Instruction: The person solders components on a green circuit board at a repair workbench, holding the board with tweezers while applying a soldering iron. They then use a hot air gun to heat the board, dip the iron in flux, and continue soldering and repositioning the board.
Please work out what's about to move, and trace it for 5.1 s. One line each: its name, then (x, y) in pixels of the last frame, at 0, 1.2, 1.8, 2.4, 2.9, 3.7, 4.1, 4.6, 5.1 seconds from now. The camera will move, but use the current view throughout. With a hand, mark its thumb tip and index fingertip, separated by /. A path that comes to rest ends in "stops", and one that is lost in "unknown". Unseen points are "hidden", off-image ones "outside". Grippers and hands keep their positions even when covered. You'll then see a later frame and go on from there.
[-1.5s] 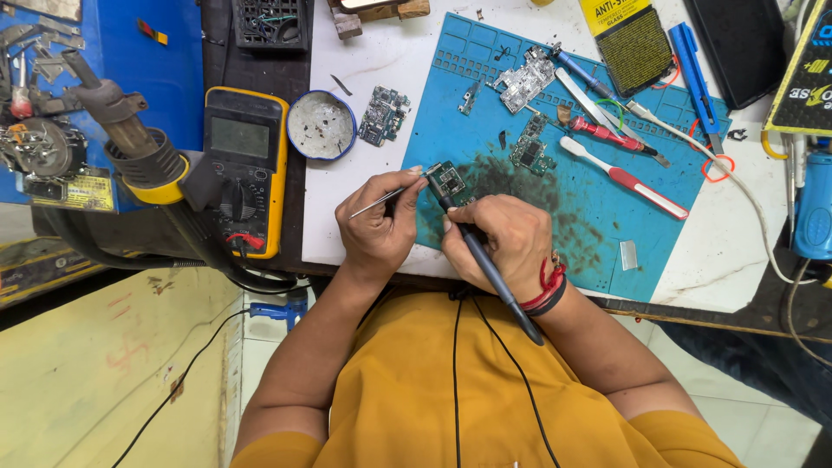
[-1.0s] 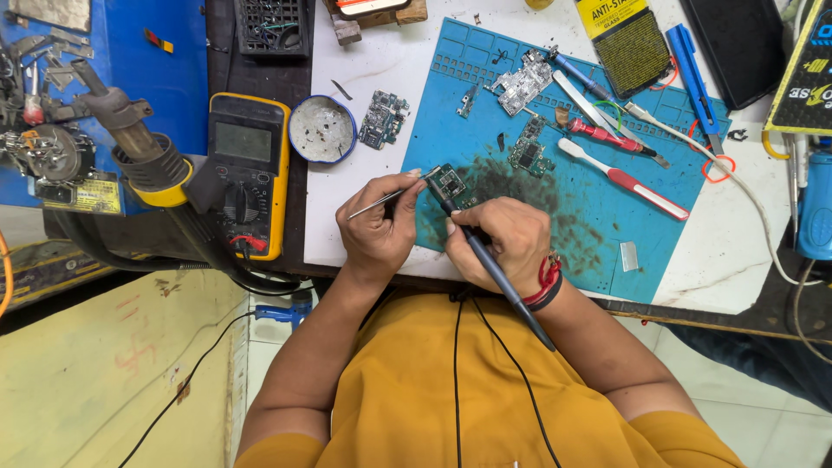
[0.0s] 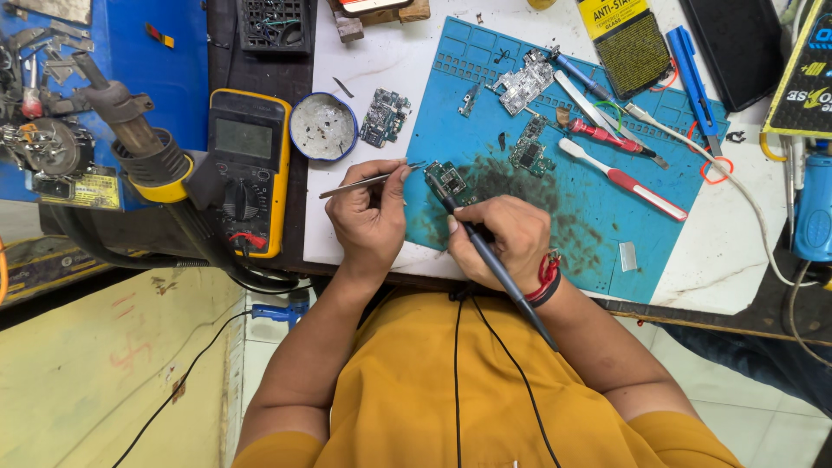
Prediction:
dark blue soldering iron: (485, 257) (514, 245) (512, 246) (512, 246) (512, 246) (518, 224) (506, 239) stops
metal tweezers: (365, 182) (386, 190) (387, 192) (386, 190) stops
long green circuit board: (449, 182) (437, 218) stops
left hand: (405, 169)/(396, 163) (425, 182)/(417, 180) (426, 182)/(418, 180) (426, 181)/(416, 179) stops
right hand: (455, 220)/(466, 218) (484, 219)/(491, 214) (482, 221)/(489, 216) (481, 222)/(488, 217) (482, 222)/(487, 216) (480, 204)/(488, 188) (473, 217)/(478, 210) stops

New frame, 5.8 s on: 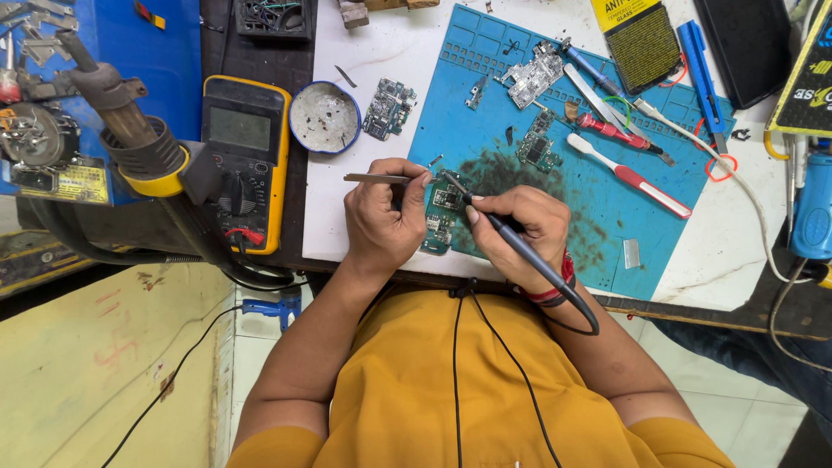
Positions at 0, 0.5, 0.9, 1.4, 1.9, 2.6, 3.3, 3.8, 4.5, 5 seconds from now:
dark blue soldering iron: (510, 235) (508, 235) (508, 236) (507, 236) (508, 236) (525, 221) (348, 58) hidden hidden hidden
metal tweezers: (386, 178) (385, 178) (386, 180) (386, 180) (385, 180) (368, 180) (294, 305) (310, 325) (377, 270) (573, 223)
left hand: (427, 172)/(417, 171) (425, 172)/(415, 171) (425, 172)/(415, 171) (425, 173)/(415, 172) (426, 173)/(416, 172) (407, 171)/(394, 168) (326, 297)/(325, 289) (339, 319)/(335, 316) (399, 300)/(393, 282) (259, 268)/(209, 269)
right hand: (476, 211)/(478, 202) (475, 211)/(477, 202) (474, 212)/(477, 201) (474, 212)/(476, 201) (476, 212)/(478, 203) (497, 198)/(512, 190) (311, 73)/(308, 46) unknown

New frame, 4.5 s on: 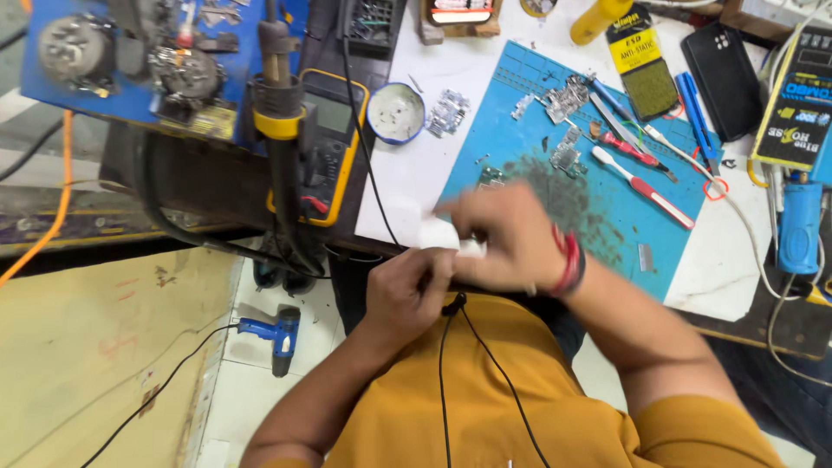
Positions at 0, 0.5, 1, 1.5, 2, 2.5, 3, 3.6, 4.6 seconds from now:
metal tweezers: (439, 237) (609, 211) (549, 304) (512, 264) (542, 244) (511, 173) (563, 174) (504, 219) (585, 205)
long green circuit board: (490, 177) (490, 177) (490, 177) (490, 177) (490, 177) (490, 177) (490, 177) (483, 200) (485, 194)
black and yellow hot air gun: (279, 124) (279, 124) (247, 65) (550, 207) (425, 197) (380, 246) (443, 223) (424, 241) (496, 106)
left hand: (453, 271)/(448, 255) (332, 228)/(288, 222) (293, 206)/(262, 201) (461, 315)/(453, 300) (368, 298)/(348, 241) (273, 338)/(262, 292) (328, 287)/(307, 248) (304, 314)/(284, 278) (526, 45)/(501, 77)
right hand: (446, 247)/(452, 222) (584, 203)/(587, 207) (513, 289)/(522, 280) (496, 246)/(493, 228) (510, 229)/(510, 223) (504, 162)/(494, 156) (539, 167)/(547, 154) (471, 229)/(488, 195) (558, 189)/(561, 176)

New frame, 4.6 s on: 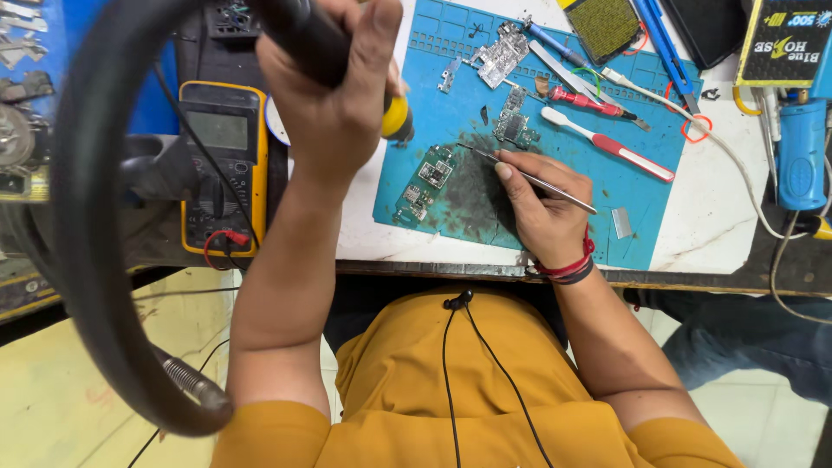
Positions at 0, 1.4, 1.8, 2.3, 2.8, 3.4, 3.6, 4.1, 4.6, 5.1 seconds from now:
metal tweezers: (536, 182) (549, 190) (561, 183) (557, 188) (495, 219) (468, 214) (468, 214) (470, 215) (495, 211) (523, 189)
tiny silver component: hidden (474, 169) (468, 164) (459, 158) (451, 152) (438, 149) stops
left hand: (389, 20)/(379, 63) (324, 5)/(348, 58) (318, 1)/(345, 50) (311, 5)/(342, 60) (311, 7)/(339, 49) (336, 6)/(359, 56) (339, 9)/(361, 55) (342, 11)/(363, 54) (349, 6)/(369, 48) (354, 6)/(367, 50)
right hand: (502, 169)/(504, 153) (508, 173)/(510, 166) (525, 179)/(531, 163) (523, 192)/(526, 173) (482, 196)/(474, 188) (466, 198)/(446, 183) (467, 199)/(447, 183) (461, 196)/(450, 183) (472, 191)/(478, 177) (490, 179)/(498, 166)

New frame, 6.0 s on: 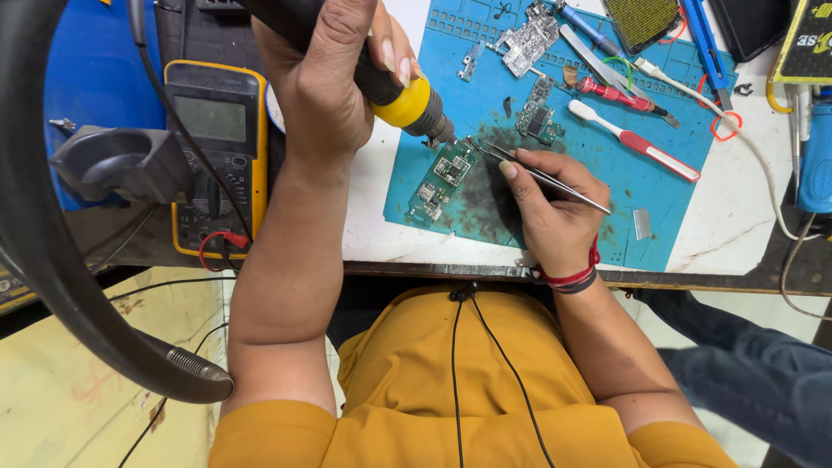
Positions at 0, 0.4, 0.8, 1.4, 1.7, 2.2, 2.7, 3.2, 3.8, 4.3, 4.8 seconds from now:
metal tweezers: (546, 179) (545, 179) (544, 178) (540, 181) (538, 191) (499, 217) (493, 217) (490, 218) (492, 218) (491, 218) (533, 189)
black and yellow hot air gun: (399, 99) (396, 97) (386, 92) (383, 93) (383, 93) (385, 90) (389, 91) (388, 90) (391, 91) (394, 93) (379, 92)
left hand: outside/(373, 40) outside/(366, 41) outside/(339, 21) outside/(327, 11) outside/(325, 4) outside/(331, 15) outside/(341, 17) outside/(338, 11) outside/(336, 6) outside/(347, 11) outside
right hand: (509, 167)/(521, 154) (510, 168)/(522, 155) (509, 169)/(521, 156) (504, 171)/(516, 160) (501, 176)/(511, 163) (491, 198)/(479, 177) (492, 204)/(473, 182) (491, 201)/(470, 183) (490, 201)/(471, 182) (489, 199)/(471, 181) (495, 172)/(509, 160)

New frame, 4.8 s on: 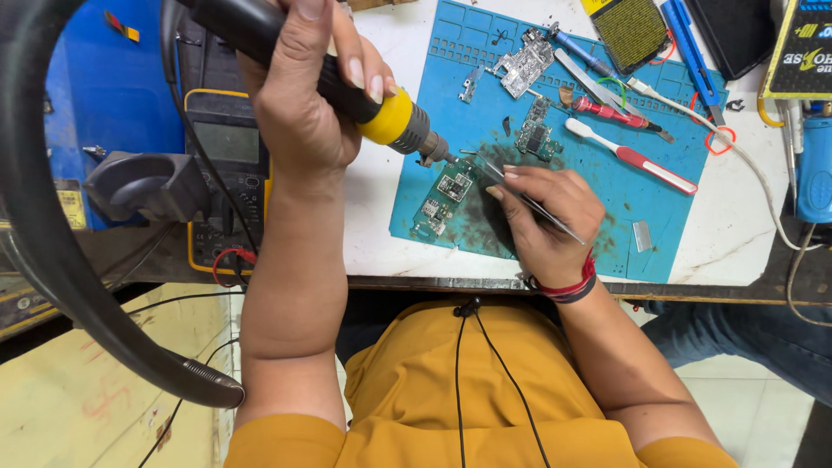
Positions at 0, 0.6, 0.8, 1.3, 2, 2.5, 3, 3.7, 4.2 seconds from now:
metal tweezers: (534, 204) (556, 167) (562, 147) (550, 145) (549, 145) (557, 158) (544, 181) (553, 144) (547, 138)
left hand: (306, 1)/(336, 33) (298, 3)/(331, 43) (319, 8)/(342, 32) (330, 10)/(353, 45) (315, 14)/(345, 47) (320, 14)/(345, 52) (324, 15)/(349, 55) (318, 17)/(345, 56) (316, 26)/(350, 56)
right hand: (497, 188)/(510, 177) (511, 165)/(522, 154) (519, 154)/(530, 146) (509, 153)/(522, 145) (508, 153)/(525, 143) (516, 163)/(531, 153) (505, 181)/(514, 170) (514, 152)/(527, 144) (510, 146)/(528, 135)

